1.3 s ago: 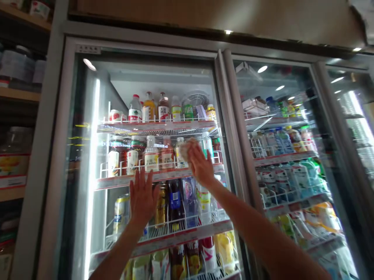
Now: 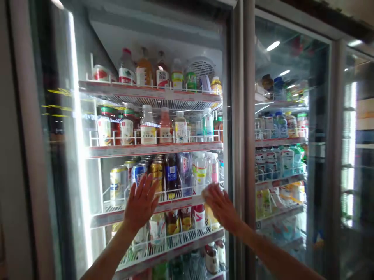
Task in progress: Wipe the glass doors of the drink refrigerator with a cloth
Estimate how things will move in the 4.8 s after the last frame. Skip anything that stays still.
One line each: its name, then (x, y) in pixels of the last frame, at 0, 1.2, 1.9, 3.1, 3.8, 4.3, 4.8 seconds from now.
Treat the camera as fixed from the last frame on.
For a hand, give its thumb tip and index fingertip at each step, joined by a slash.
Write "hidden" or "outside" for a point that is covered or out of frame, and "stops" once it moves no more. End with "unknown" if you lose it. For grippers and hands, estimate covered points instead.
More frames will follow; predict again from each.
small beige cloth: (209, 192) (181, 188) (177, 192) (168, 192) (103, 200) (120, 194) (159, 183)
left hand: (161, 193)/(159, 178) (155, 201)/(155, 188) (172, 201)/(171, 186) (172, 203)/(175, 189) (138, 202)/(131, 189) (140, 201)/(136, 186) (155, 197)/(156, 181)
right hand: (214, 196)/(205, 189) (188, 200)/(184, 188) (184, 209)/(184, 189) (205, 190)/(208, 176) unknown

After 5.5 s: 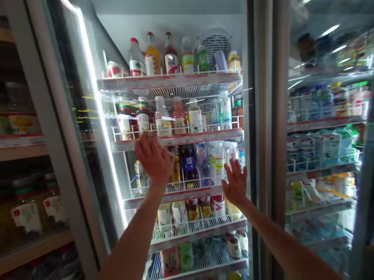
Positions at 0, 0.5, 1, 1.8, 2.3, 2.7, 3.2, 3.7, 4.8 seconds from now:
small beige cloth: (153, 148) (212, 152) (251, 170) (210, 167) (186, 166) (165, 168) (160, 183) (173, 185) (177, 144)
left hand: (176, 154)/(169, 138) (210, 167)/(217, 154) (245, 173)/(257, 163) (222, 203)/(233, 193) (197, 192)/(203, 179) (181, 188)/(183, 176) (166, 194)/(165, 182) (170, 195)/(172, 182) (172, 154)/(174, 138)
right hand: (224, 179)/(227, 166) (228, 182)/(231, 165) (269, 183)/(274, 166) (251, 193)/(249, 176) (231, 199)/(225, 183) (219, 204)/(212, 190) (218, 191)/(210, 178) stops

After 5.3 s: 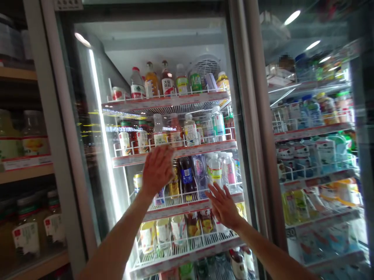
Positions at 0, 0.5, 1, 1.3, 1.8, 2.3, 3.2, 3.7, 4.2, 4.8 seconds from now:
small beige cloth: (164, 153) (135, 145) (178, 157) (190, 152) (239, 181) (233, 206) (220, 230) (249, 218) (230, 244) (184, 246)
left hand: (168, 163)/(169, 148) (155, 155)/(149, 140) (178, 173)/(169, 155) (160, 181)/(146, 168) (162, 182)/(149, 169) (178, 223)/(169, 207) (176, 239)/(171, 223) (170, 244)/(169, 231) (164, 253)/(162, 247) (178, 256)/(178, 244)
right hand: (213, 203)/(204, 193) (214, 203)/(205, 193) (175, 177)/(170, 161) (190, 162)/(186, 150) (236, 188)/(235, 176) (232, 218)/(223, 210) (223, 240)/(213, 236) (250, 225)/(250, 218) (211, 243)/(212, 238) (195, 258)/(192, 246)

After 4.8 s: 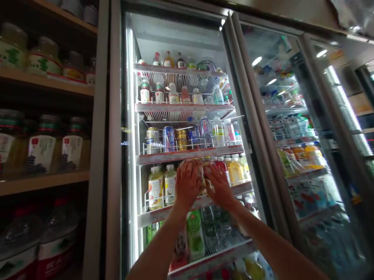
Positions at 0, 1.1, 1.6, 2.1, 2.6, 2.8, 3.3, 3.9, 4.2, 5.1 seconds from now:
small beige cloth: (198, 171) (184, 166) (196, 165) (241, 161) (232, 159) (224, 164) (228, 166) (199, 171) (231, 163) (243, 164)
left hand: (194, 179)/(194, 167) (185, 182)/(188, 168) (193, 181)/(189, 165) (171, 191)/(163, 176) (171, 191)/(163, 177) (171, 191)/(163, 177) (172, 192)/(163, 177) (175, 200)/(167, 179) (173, 199)/(165, 181) (168, 198)/(164, 183)
right hand: (209, 184)/(206, 171) (221, 184)/(220, 171) (196, 184)/(194, 168) (226, 171)/(226, 160) (220, 172)/(223, 159) (225, 175)/(226, 162) (224, 177)/(225, 164) (198, 189)/(197, 173) (220, 177)/(224, 162) (231, 174)/(235, 161)

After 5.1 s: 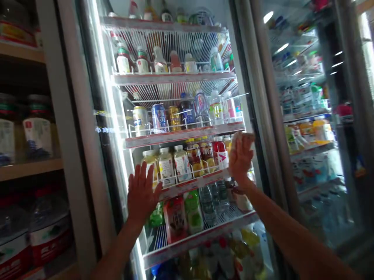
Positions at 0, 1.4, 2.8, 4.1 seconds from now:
small beige cloth: (243, 142) (236, 146) (160, 160) (137, 159)
left hand: (160, 182)/(152, 167) (160, 184)/(154, 168) (165, 168)/(156, 150) (156, 167)/(148, 151)
right hand: (230, 154)/(234, 139) (227, 160)/(230, 145) (218, 170)/(217, 156) (219, 172)/(219, 157)

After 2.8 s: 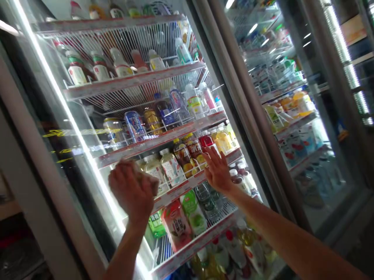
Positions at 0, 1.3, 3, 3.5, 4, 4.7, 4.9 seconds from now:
small beige cloth: (137, 174) (110, 179) hidden (186, 178) (150, 150) (122, 189) (151, 207)
left hand: (146, 180)/(128, 165) (135, 182)/(122, 167) (166, 174)/(160, 161) (180, 187)/(188, 175) (171, 172)/(172, 155) (141, 207)/(139, 191) (147, 219)/(148, 203)

